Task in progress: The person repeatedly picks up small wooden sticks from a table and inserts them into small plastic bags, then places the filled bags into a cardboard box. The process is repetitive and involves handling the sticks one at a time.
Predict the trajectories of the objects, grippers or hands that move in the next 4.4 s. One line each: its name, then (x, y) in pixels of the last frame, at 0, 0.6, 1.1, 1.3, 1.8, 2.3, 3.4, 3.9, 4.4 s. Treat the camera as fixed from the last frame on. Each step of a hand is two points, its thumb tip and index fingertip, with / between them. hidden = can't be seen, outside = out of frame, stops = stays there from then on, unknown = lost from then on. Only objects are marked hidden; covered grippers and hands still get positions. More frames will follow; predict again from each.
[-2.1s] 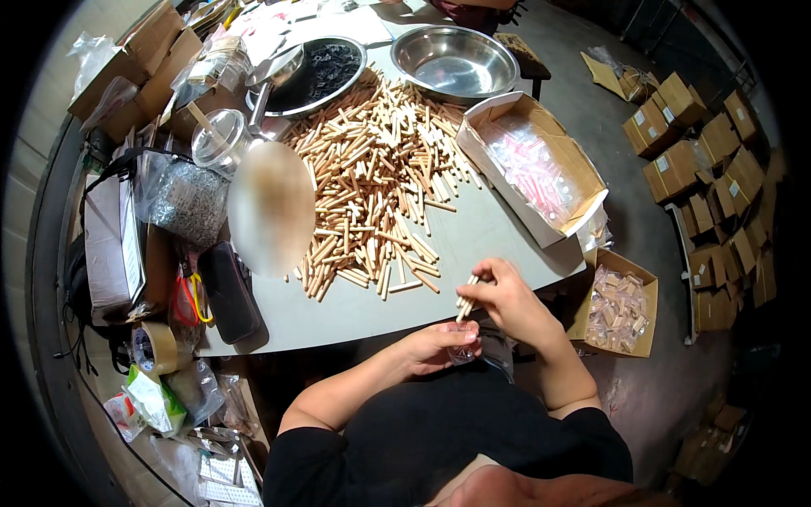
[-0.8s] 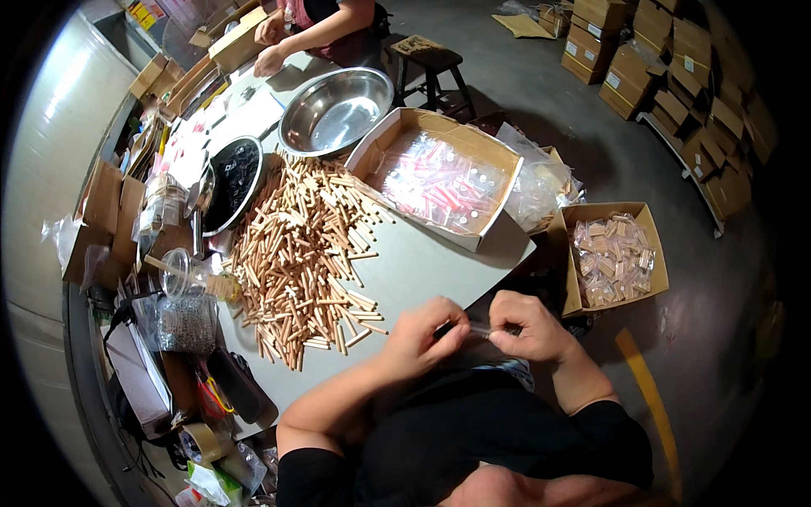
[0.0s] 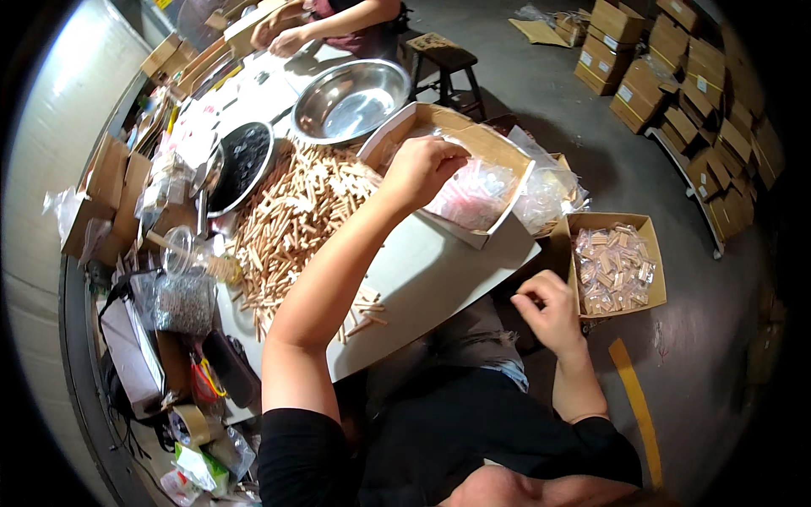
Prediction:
small clear plastic bag: (466, 162) (343, 339) (415, 371) (425, 374) (437, 360) (435, 353) (441, 357) (456, 349) (518, 296)
bunch of wooden sticks: hidden (368, 308) (391, 301) (394, 297) (418, 302) (424, 306) (433, 356) (478, 328) (517, 299)
wooden stick: hidden hidden (363, 303) (367, 300) (381, 306) stops
left hand: (459, 167)/(460, 159) (339, 339)/(347, 333) (428, 386)/(428, 374) (443, 389)/(440, 377) (457, 371)/(454, 366) (457, 362)/(450, 360) (454, 368)/(465, 347) (453, 348)/(450, 344) (464, 298)/(462, 289)
right hand: (515, 300)/(521, 295) (383, 307)/(375, 297) (405, 302)/(395, 289) (409, 302)/(400, 289) (439, 303)/(434, 291) (439, 312)/(439, 303) (451, 361)/(437, 355) (463, 349)/(466, 340) (537, 310)/(548, 310)

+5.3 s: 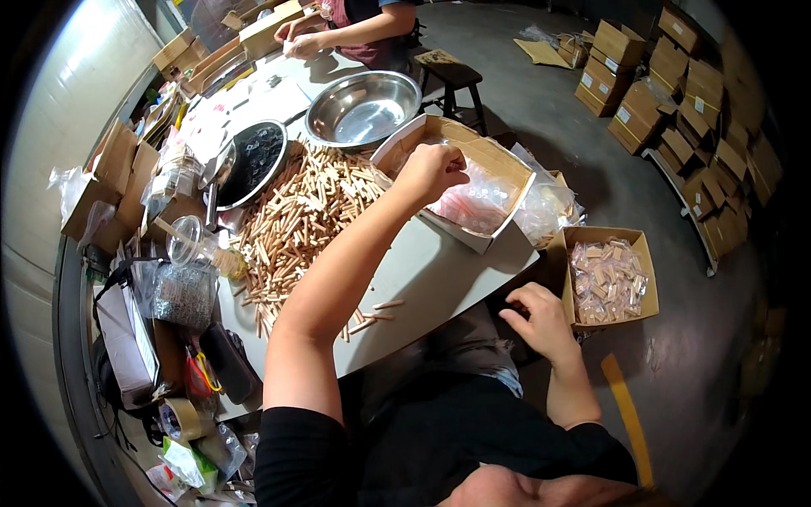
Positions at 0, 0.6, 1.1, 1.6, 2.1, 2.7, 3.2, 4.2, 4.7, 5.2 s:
small clear plastic bag: (459, 174) (328, 274) (349, 393) (417, 371) (432, 357) (425, 356) (420, 355) (440, 338) (450, 342) (475, 330)
bunch of wooden sticks: hidden hidden (365, 315) (368, 318) (403, 312) (403, 312) (402, 318) (440, 341) (449, 349) hidden
left hand: (466, 180)/(460, 167) (320, 270)/(325, 261) (358, 376)/(356, 377) (435, 381)/(430, 377) (450, 366)/(448, 363) (442, 361)/(438, 362) (438, 359)/(437, 361) (434, 351)/(441, 328) (441, 334)/(450, 322) (472, 319)/(468, 329)
right hand: (505, 313)/(514, 303) (393, 315)/(389, 308) (379, 313)/(361, 305) (381, 313)/(361, 307) (423, 311)/(401, 292) (433, 313)/(408, 288) (424, 310)/(397, 302) (450, 333)/(451, 329) (458, 324)/(459, 316) (484, 331)/(488, 329)

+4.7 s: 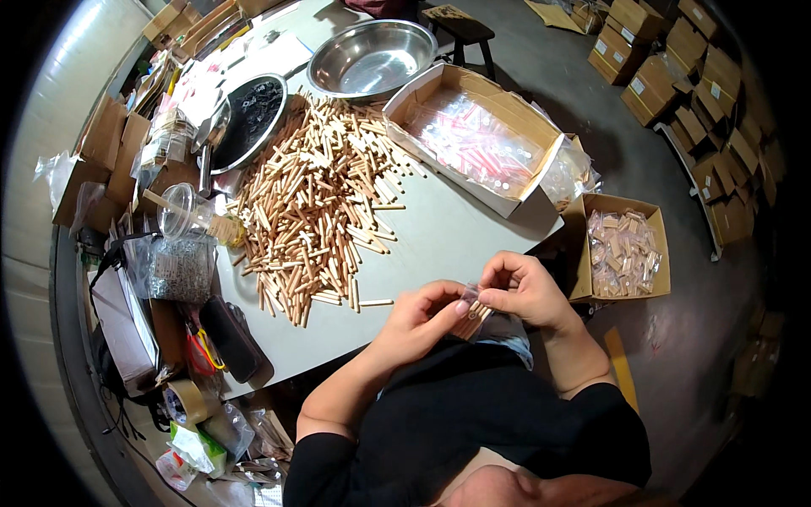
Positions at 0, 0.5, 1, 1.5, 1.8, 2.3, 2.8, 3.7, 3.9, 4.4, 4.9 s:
small clear plastic bag: (471, 314) (498, 302) (626, 249) hidden hidden hidden hidden hidden hidden hidden hidden
small clear plastic bag: hidden hidden hidden (499, 126) (397, 166) (331, 358) (385, 373) (406, 354) (419, 327) (486, 296) (628, 251)
bunch of wooden sticks: hidden hidden hidden hidden hidden (357, 292) (372, 304) (398, 355) hidden hidden hidden
left hand: (462, 306)/(470, 292) (495, 290)/(489, 300) (509, 161)/(509, 159) (496, 132)/(489, 123) (404, 165)/(402, 163) (316, 334)/(313, 342) (390, 379)/(378, 383) (425, 363)/(432, 337) (420, 331)/(417, 320) (471, 292)/(472, 287) (500, 160)/(500, 156)
right hand: (481, 296)/(482, 286) (507, 303)/(510, 301) (617, 257)/(619, 267) (506, 289)/(511, 282) (414, 312)/(405, 295) (369, 294)/(353, 277) (388, 301)/(362, 289) (416, 355)/(405, 350) (430, 332)/(427, 325) (497, 302)/(507, 298) (616, 259)/(620, 267)

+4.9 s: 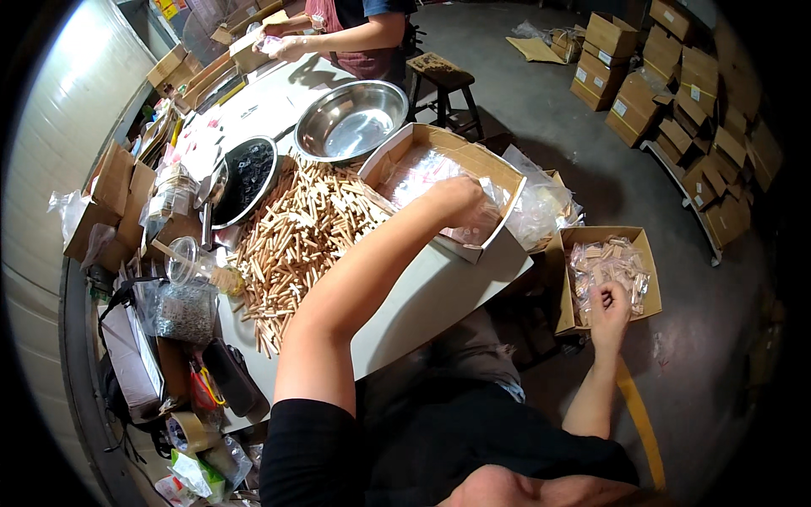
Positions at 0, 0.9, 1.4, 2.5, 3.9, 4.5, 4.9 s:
small clear plastic bag: hidden (347, 242) (335, 373) (407, 377) (443, 354) (600, 279) hidden
left hand: (472, 208)/(472, 204) (333, 233)/(339, 224) (330, 356)/(332, 352) (430, 384)/(423, 380) (440, 351)/(437, 350) (467, 228)/(467, 221) (466, 226)/(467, 220)
right hand: (593, 288)/(599, 295) (397, 305)/(394, 291) (397, 294)/(395, 289) (390, 295)/(388, 286) (454, 354)/(454, 346) (589, 285)/(599, 293) (580, 286)/(588, 290)

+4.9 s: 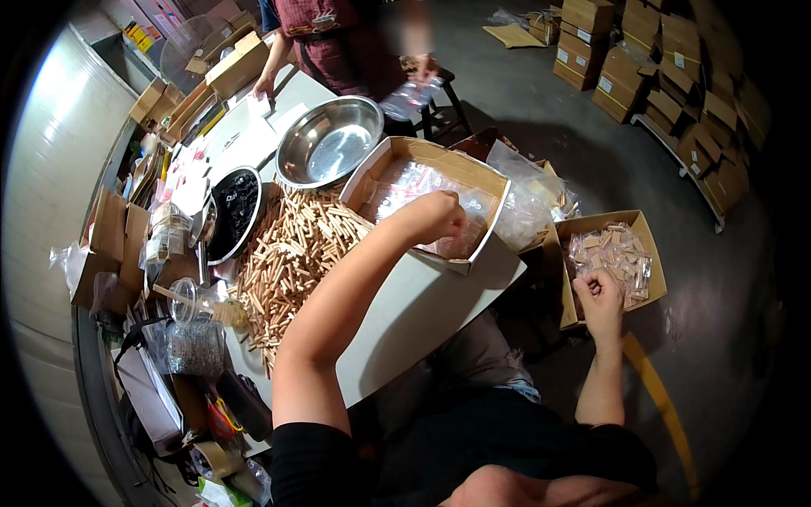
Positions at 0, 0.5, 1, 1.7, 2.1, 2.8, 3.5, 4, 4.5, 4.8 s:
small clear plastic bag: hidden (415, 205) (340, 214) (389, 376) (385, 393) (433, 403) (455, 368) (452, 372) (450, 371) (435, 379)
bunch of wooden sticks: hidden hidden hidden hidden (410, 336) (421, 342) (443, 307) (437, 370) (447, 370) (432, 379)
wooden stick: hidden hidden hidden hidden hidden (379, 340) (379, 340) (379, 340) (390, 337) (409, 353)
left hand: (454, 235)/(455, 228) (414, 207)/(414, 198) (336, 215)/(333, 213) (378, 369)/(383, 368) (381, 395)/(384, 386) (446, 416)/(443, 406) (471, 376)/(470, 369) (467, 383)/(471, 367) (467, 381)/(466, 369) (451, 389)/(448, 378)
right hand: (577, 282)/(585, 285) (430, 328)/(434, 318) (328, 290)/(326, 251) (389, 341)/(376, 294) (402, 357)/(383, 302) (436, 338)/(426, 331) (454, 303)/(436, 292) (456, 367)/(435, 360) (420, 346)/(402, 336) (421, 351)/(408, 346)

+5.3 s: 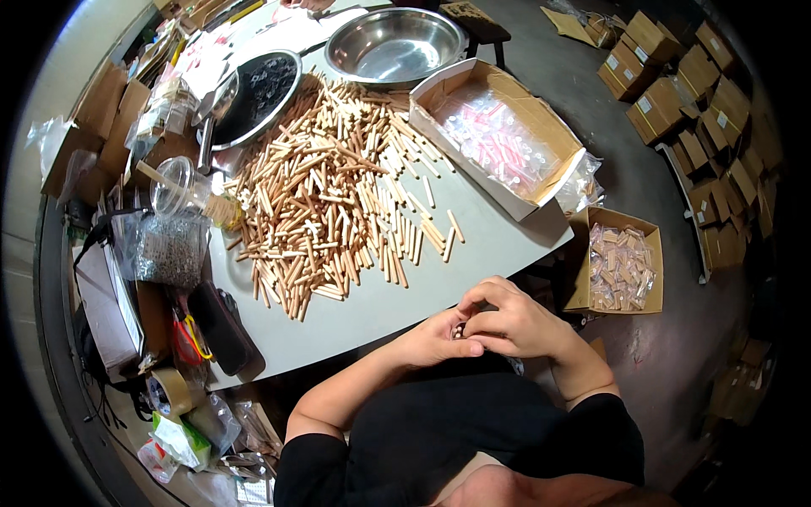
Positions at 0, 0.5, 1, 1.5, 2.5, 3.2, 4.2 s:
small clear plastic bag: (460, 332) (506, 310) (535, 295) hidden hidden hidden hidden
small clear plastic bag: hidden hidden hidden hidden (457, 169) (448, 339) (456, 335)
bunch of wooden sticks: hidden hidden hidden hidden (456, 257) (455, 273) (455, 308)
left hand: (482, 348)/(491, 321) (497, 311)/(500, 301) (526, 274)/(526, 268) (505, 165)/(504, 161) (455, 171)/(459, 169) (466, 356)/(462, 350) (469, 329)/(469, 325)
right hand: (476, 334)/(470, 326) (510, 313)/(516, 304) (551, 301)/(559, 298) (593, 281)/(602, 285) (471, 259)/(460, 248) (470, 278)/(470, 265) (467, 308)/(449, 299)

